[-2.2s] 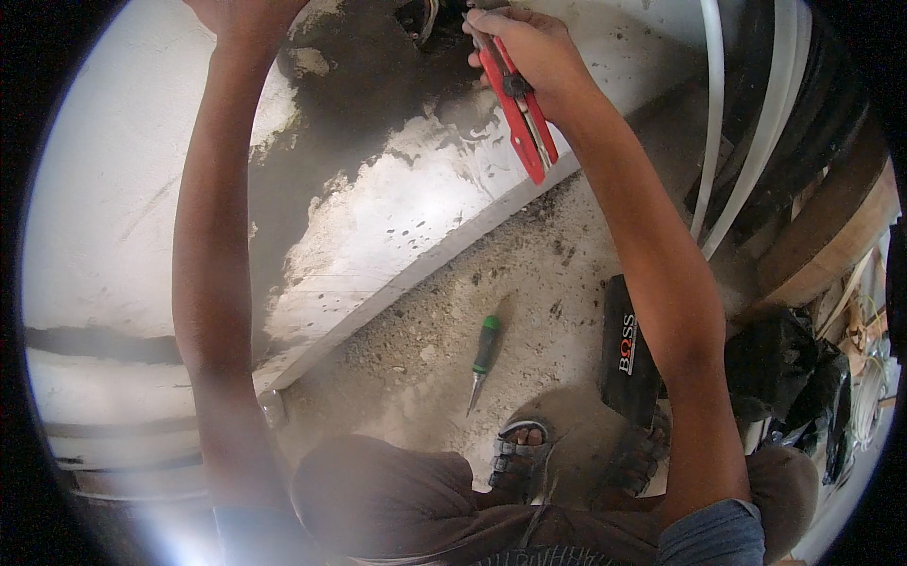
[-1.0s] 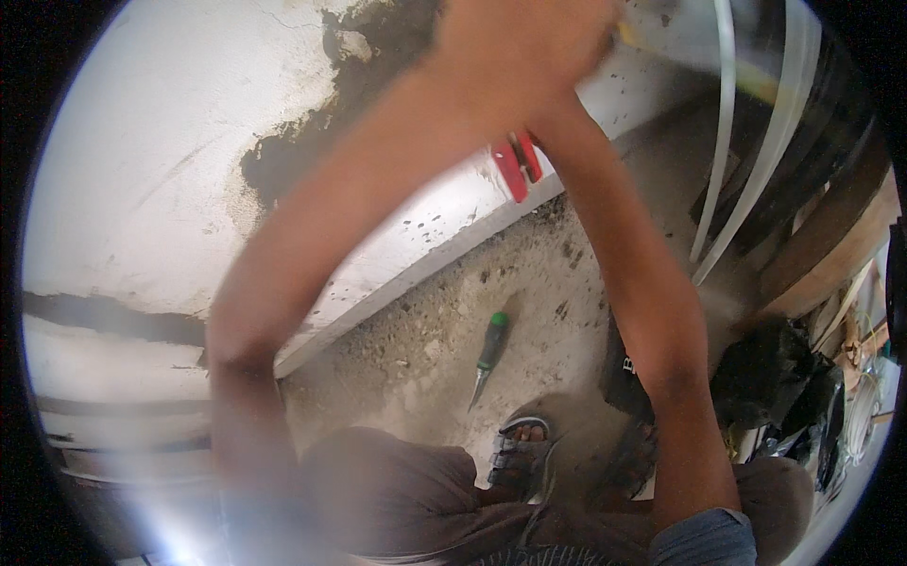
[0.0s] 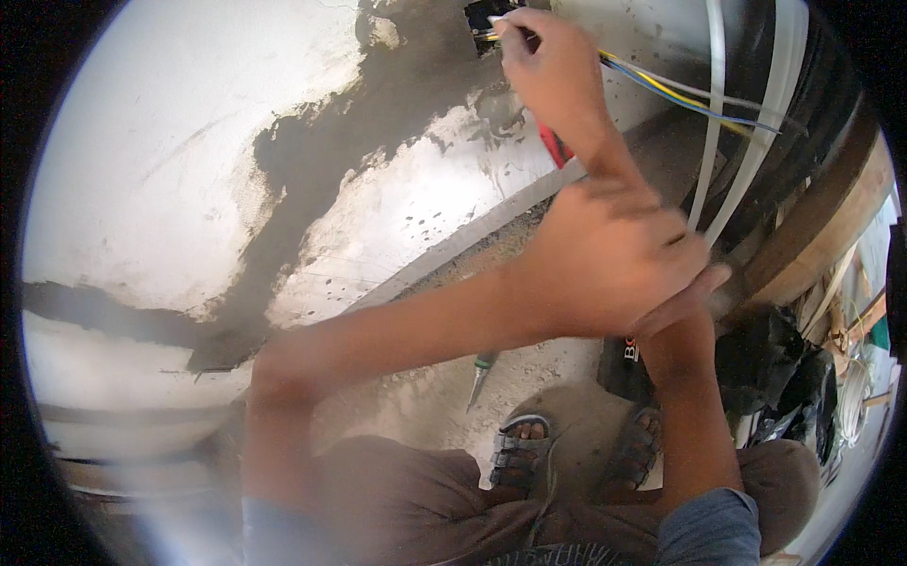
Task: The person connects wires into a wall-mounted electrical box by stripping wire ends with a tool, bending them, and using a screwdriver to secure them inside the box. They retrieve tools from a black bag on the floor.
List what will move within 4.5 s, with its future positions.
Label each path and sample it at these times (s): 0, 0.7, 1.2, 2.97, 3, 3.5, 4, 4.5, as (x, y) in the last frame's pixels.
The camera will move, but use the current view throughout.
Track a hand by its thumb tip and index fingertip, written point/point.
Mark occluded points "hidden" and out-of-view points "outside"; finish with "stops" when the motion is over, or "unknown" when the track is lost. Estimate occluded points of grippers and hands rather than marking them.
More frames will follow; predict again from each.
red wire stripper: (551, 140) (620, 91) (615, 84) hidden hidden (583, 133) stops
bundle of yellow, blue and grey wires: (649, 81) (663, 8) outside outside outside (662, 25) (655, 25) (654, 20)
left hand: (700, 274)/(670, 260) (459, 136)/(484, 156) (457, 137)/(483, 157) (459, 155)/(481, 175) (460, 155)/(482, 175) (553, 185)/(554, 221) (603, 243)/(593, 290) (600, 244)/(591, 292)
right hand: (501, 21)/(502, 15) (503, 42)/(499, 37) (496, 41)/(496, 39) (495, 36)/(500, 40) stops

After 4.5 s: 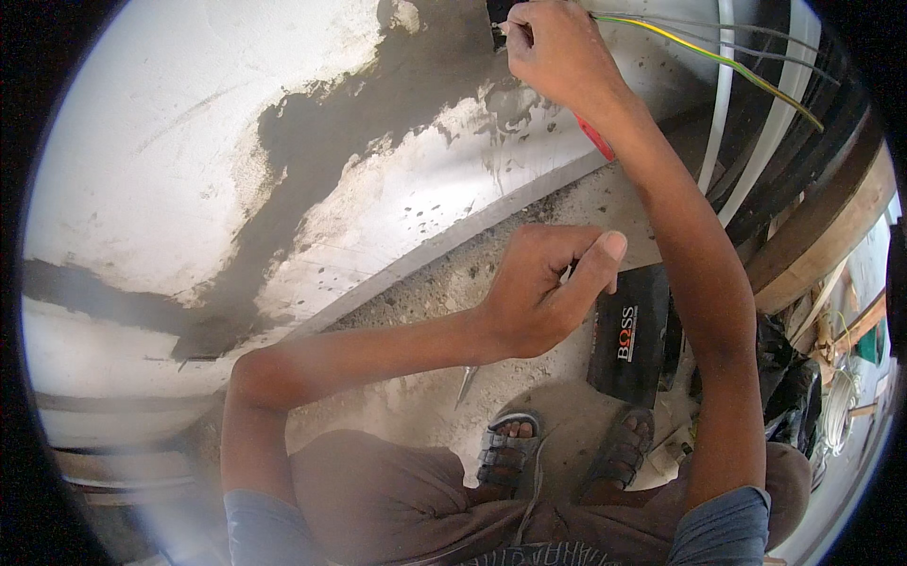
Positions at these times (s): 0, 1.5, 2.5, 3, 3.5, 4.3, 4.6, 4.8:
red wire stripper: (591, 133) (591, 115) (536, 45) (537, 49) (538, 53) hidden hidden hidden
bundle of yellow, blue and grey wires: (675, 33) (667, 27) (674, 35) (675, 33) (673, 35) (681, 17) (719, 11) (734, 11)
left hand: (616, 242)/(599, 290) (626, 238)/(601, 290) (603, 246)/(586, 297) (605, 246)/(587, 297) (609, 244)/(588, 296) (597, 246)/(579, 297) stops

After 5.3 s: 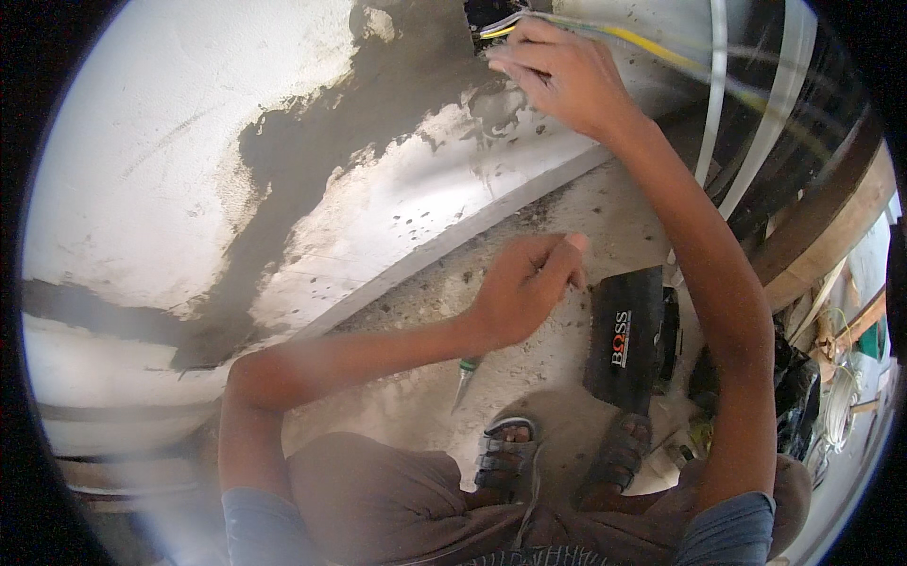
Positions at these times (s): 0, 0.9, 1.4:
green-handled screwdriver: (468, 368) (468, 368) (483, 356)
bundle of yellow, blue and grey wires: (663, 51) (551, 35) (551, 35)
left hand: (580, 243)/(573, 277) (471, 329)/(442, 314) (491, 354)/(477, 339)
right hand: (502, 68)/(498, 57) (785, 360)/(789, 362) (741, 360)/(732, 339)

